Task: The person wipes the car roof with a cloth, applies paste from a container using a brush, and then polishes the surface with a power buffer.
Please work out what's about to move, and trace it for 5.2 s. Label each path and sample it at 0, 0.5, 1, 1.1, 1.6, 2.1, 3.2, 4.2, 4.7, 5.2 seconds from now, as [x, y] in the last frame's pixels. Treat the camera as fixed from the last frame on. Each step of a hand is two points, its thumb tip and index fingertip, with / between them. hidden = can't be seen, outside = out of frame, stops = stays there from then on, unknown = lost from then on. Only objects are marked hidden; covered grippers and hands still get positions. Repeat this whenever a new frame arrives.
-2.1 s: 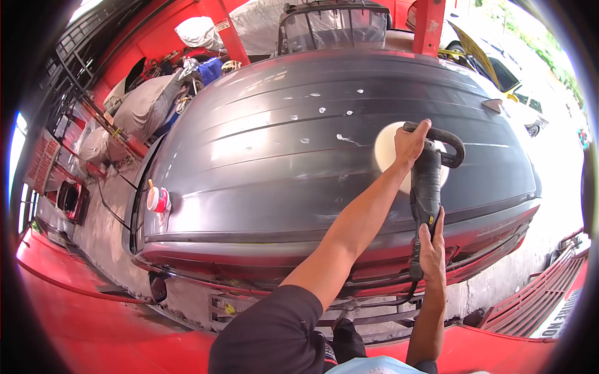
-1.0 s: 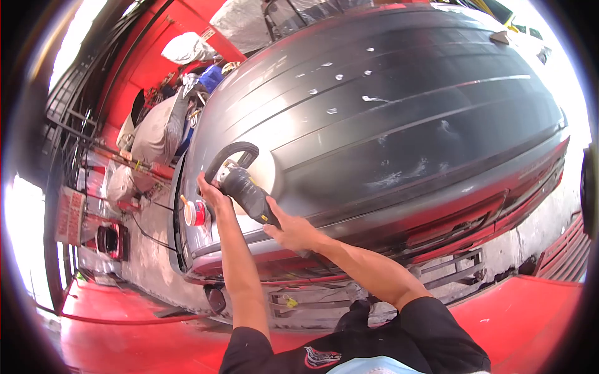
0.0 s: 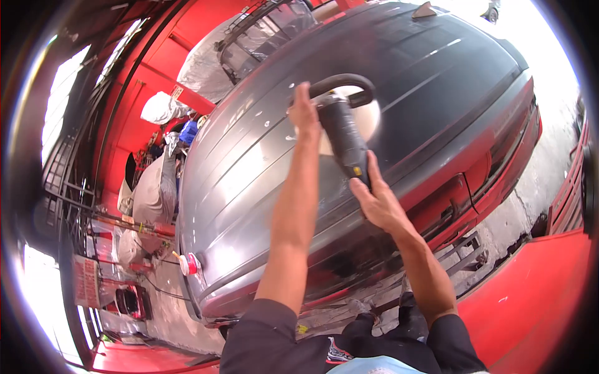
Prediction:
black power buffer with white pad: [341, 126] [365, 149] [272, 216] [255, 227] [206, 267] [248, 237] [385, 142] [262, 224] [220, 265] [256, 226]
left hand: [305, 84]/[310, 83] [331, 104]/[347, 119] [229, 181]/[250, 189] [215, 199]/[234, 204] [178, 253]/[191, 253] [212, 215]/[225, 218] [367, 147]/[363, 156] [233, 241]/[239, 246] [200, 282]/[205, 272] [227, 233]/[235, 226]
right hand: [354, 177]/[372, 149] [427, 201]/[432, 165] [319, 244]/[327, 205] [296, 256]/[303, 219] [225, 282]/[228, 258] [300, 275]/[302, 236] [438, 220]/[441, 190] [328, 265]/[324, 228] [261, 288]/[247, 259] [301, 278]/[298, 238]

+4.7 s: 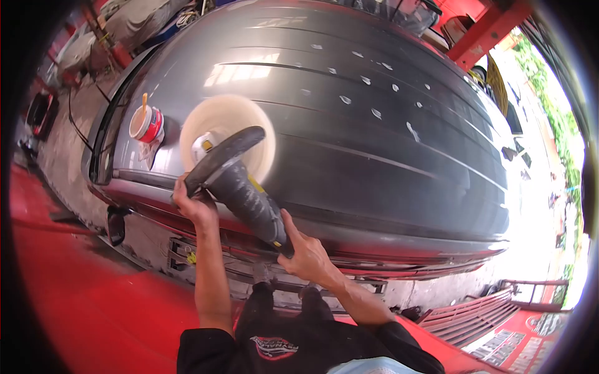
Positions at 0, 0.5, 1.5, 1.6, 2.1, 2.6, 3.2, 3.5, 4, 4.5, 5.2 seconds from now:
black power buffer with white pad: [234, 182] [352, 186] [424, 222] [396, 211] [266, 179] [394, 216] [471, 212] [418, 175] [274, 141] [371, 160] [480, 201]
left hand: [174, 181]/[191, 170] [303, 159]/[315, 157] [429, 185]/[424, 180] [385, 170]/[378, 158] [226, 116]/[224, 109] [382, 140]/[367, 126] [488, 164]/[479, 169] [400, 113]/[399, 99] [210, 82]/[212, 75] [336, 81]/[326, 73] [493, 159]/[487, 153]
right hand: [284, 253]/[290, 205] [357, 273]/[380, 233] [391, 294]/[418, 265] [373, 294]/[400, 259] [281, 273]/[298, 226] [395, 300]/[399, 265] [452, 257]/[457, 243] [420, 245]/[430, 220] [300, 218]/[313, 182] [381, 240]/[391, 209] [470, 242]/[474, 232]

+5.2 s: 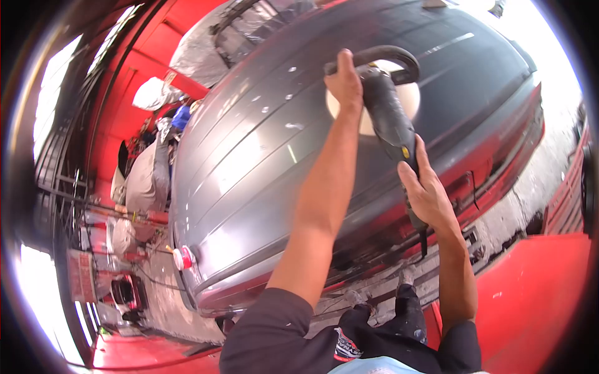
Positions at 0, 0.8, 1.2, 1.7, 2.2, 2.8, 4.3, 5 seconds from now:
black power buffer with white pad: [384, 105] [232, 205] [208, 228] [222, 217] [304, 148] [398, 91] [222, 208] [215, 231]
left hand: [349, 53]/[346, 55] [192, 191]/[197, 185] [173, 221]/[177, 217] [180, 207]/[186, 202] [253, 110]/[260, 107] [362, 38]/[371, 52] [188, 187]/[204, 187] [178, 205]/[185, 203]
right hand: [404, 164]/[419, 138] [257, 253]/[264, 217] [229, 259]/[232, 232] [244, 262]/[251, 233] [324, 209]/[343, 175] [423, 148]/[434, 124] [250, 240]/[259, 208] [234, 277]/[249, 246]

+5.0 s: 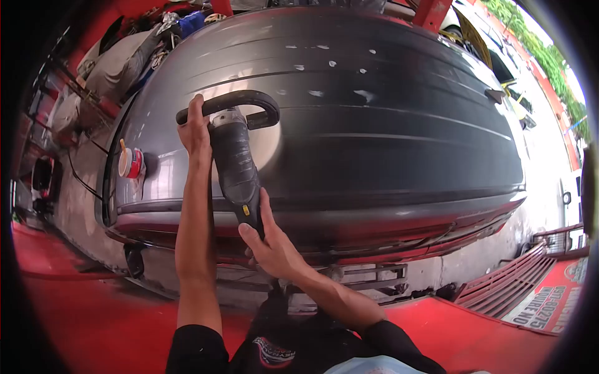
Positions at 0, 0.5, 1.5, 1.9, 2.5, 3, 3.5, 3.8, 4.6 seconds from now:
black power buffer with white pad: [234, 151] [362, 137] [391, 138] [238, 143] [237, 140] [400, 130] [455, 160] [408, 174] [354, 179]
left hand: [196, 93]/[202, 96] [338, 59]/[332, 60] [358, 78]/[356, 70] [181, 103]/[186, 100] [186, 90]/[188, 88] [386, 57]/[381, 66] [462, 104]/[454, 108] [404, 125]/[397, 118] [359, 141]/[349, 156]
right hand: [243, 224]/[268, 192] [359, 214]/[379, 185] [388, 217]/[409, 188] [266, 217]/[278, 181] [254, 217]/[269, 183] [402, 196]/[406, 175] [440, 218]/[444, 202] [384, 250]/[403, 229] [311, 267]/[339, 233]

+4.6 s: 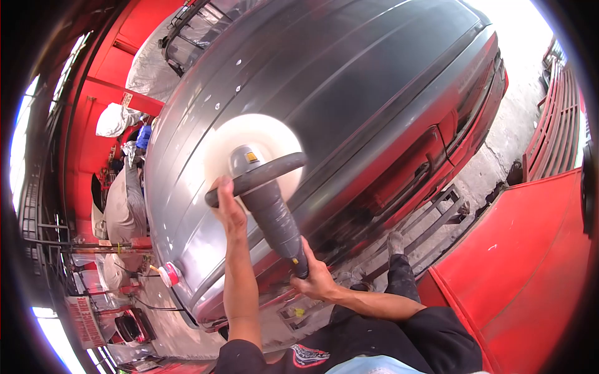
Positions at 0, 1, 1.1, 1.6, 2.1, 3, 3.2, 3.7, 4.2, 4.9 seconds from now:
black power buffer with white pad: [260, 192] [387, 93] [396, 103] [312, 203] [220, 283] [361, 139] [378, 126] [279, 192] [213, 240] [206, 248]
left hand: [221, 175]/[229, 187] [365, 38]/[372, 52] [379, 44]/[386, 66] [273, 179]/[289, 190] [193, 280]/[197, 280] [317, 76]/[335, 89] [343, 60]/[362, 76] [214, 147]/[240, 146] [165, 215]/[186, 216] [166, 232]/[182, 229]
right hand: [295, 276]/[304, 233] [420, 182]/[419, 158] [446, 194]/[442, 178] [414, 277]/[409, 250] [291, 318]/[276, 278] [421, 210]/[430, 167] [445, 190]/[443, 168] [353, 230]/[356, 208] [248, 264]/[250, 237] [259, 277]/[256, 237]

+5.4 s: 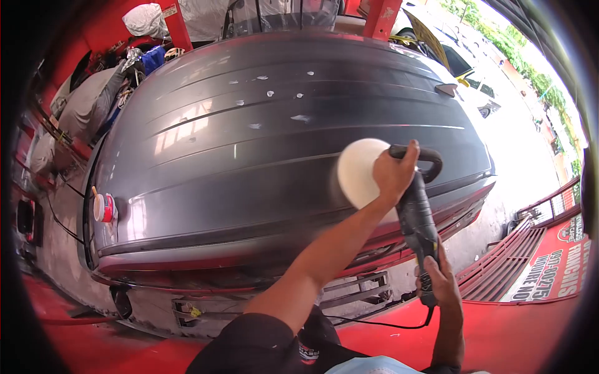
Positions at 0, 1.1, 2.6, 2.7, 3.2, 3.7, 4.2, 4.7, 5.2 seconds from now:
black power buffer with white pad: [408, 196] [260, 228] [328, 197] [306, 201] [202, 203] [221, 179] [324, 155] [410, 147] [376, 148]
left hand: [413, 139]/[407, 155] [235, 211]/[230, 200] [295, 177]/[301, 174] [265, 188]/[277, 182] [146, 187]/[155, 185] [173, 147]/[182, 141] [292, 100]/[296, 103] [405, 95]/[399, 105] [363, 92]/[361, 103]
right hand: [428, 257]/[436, 232] [300, 309]/[312, 270] [337, 279]/[358, 243] [321, 285]/[339, 247] [236, 272]/[244, 229] [245, 251]/[265, 209] [334, 219]/[354, 193] [411, 189]/[423, 178] [374, 203]/[393, 185]

